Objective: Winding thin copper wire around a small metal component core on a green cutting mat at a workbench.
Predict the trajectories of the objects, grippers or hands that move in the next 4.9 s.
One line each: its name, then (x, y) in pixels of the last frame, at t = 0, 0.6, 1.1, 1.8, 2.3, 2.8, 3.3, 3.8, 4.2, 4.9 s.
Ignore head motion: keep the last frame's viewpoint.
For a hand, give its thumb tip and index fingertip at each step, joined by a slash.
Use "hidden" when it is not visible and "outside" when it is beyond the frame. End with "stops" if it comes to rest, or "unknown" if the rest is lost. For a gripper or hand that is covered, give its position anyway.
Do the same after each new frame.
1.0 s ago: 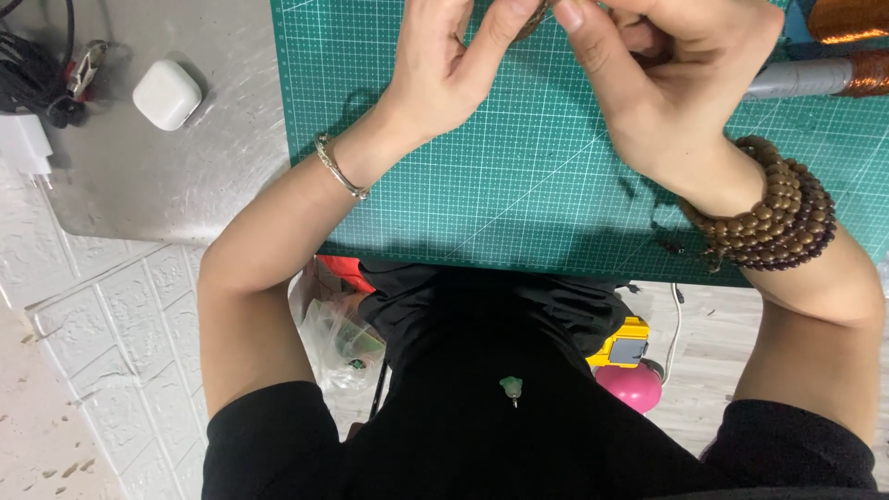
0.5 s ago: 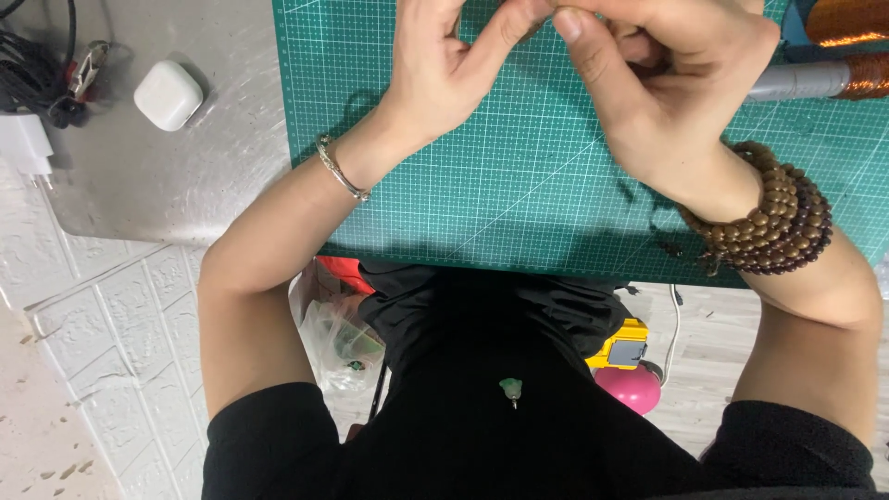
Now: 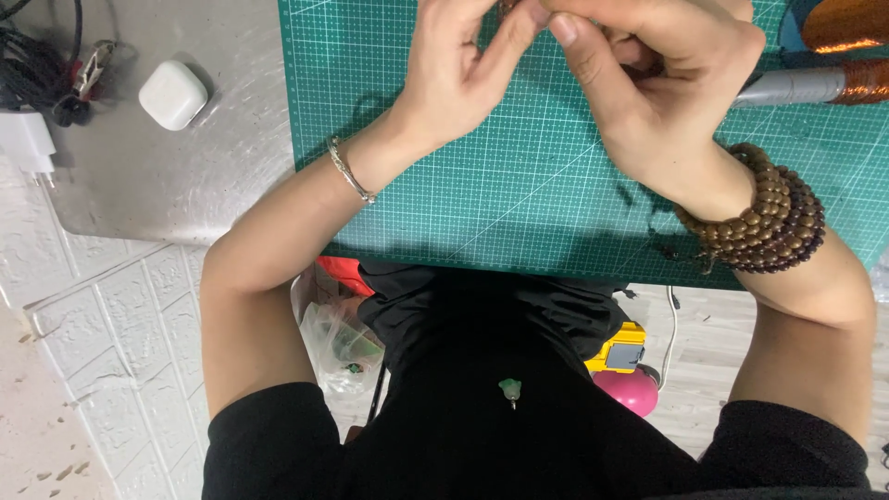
small metal core wound with copper wire: (520, 7) (518, 22) (533, 8) outside outside outside outside outside outside (521, 6)
left hand: (541, 5)/(542, 23) (501, 8)/(535, 40) outside/(561, 13) (549, 1)/outside outside outside outside/(544, 4) outside outside outside
right hand: (561, 16)/(547, 5) (540, 26)/(534, 19) (550, 27)/(541, 13) (570, 8)/(561, 2) outside (558, 19)/(546, 4) (558, 17)/(546, 1) (565, 15)/(555, 3) (565, 19)/outside (556, 23)/outside

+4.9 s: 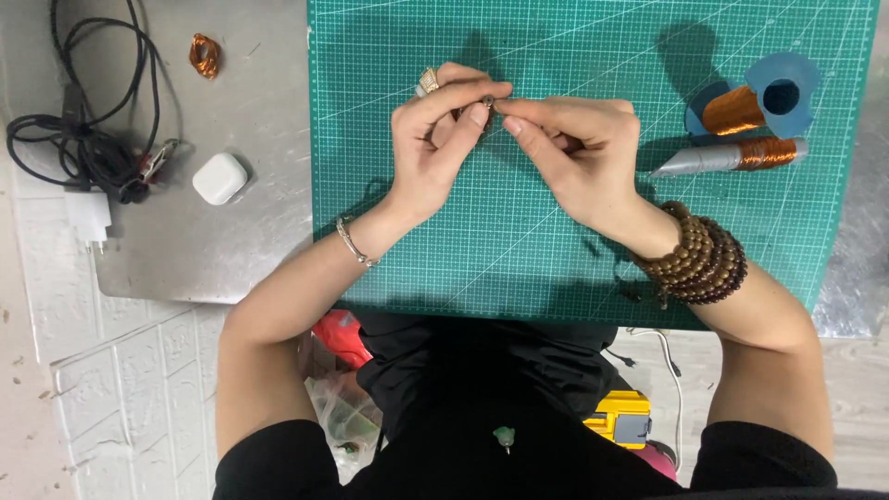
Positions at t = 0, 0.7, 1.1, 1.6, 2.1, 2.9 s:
left hand: (485, 105)/(504, 88) (487, 106)/(501, 93) (490, 109)/(501, 93) (493, 110)/(498, 97) (479, 99)/(486, 91) (473, 97)/(481, 84)
right hand: (508, 121)/(498, 107) (510, 129)/(501, 112) (511, 128)/(501, 111) (516, 123)/(506, 108) (514, 127)/(506, 117) (534, 136)/(523, 128)

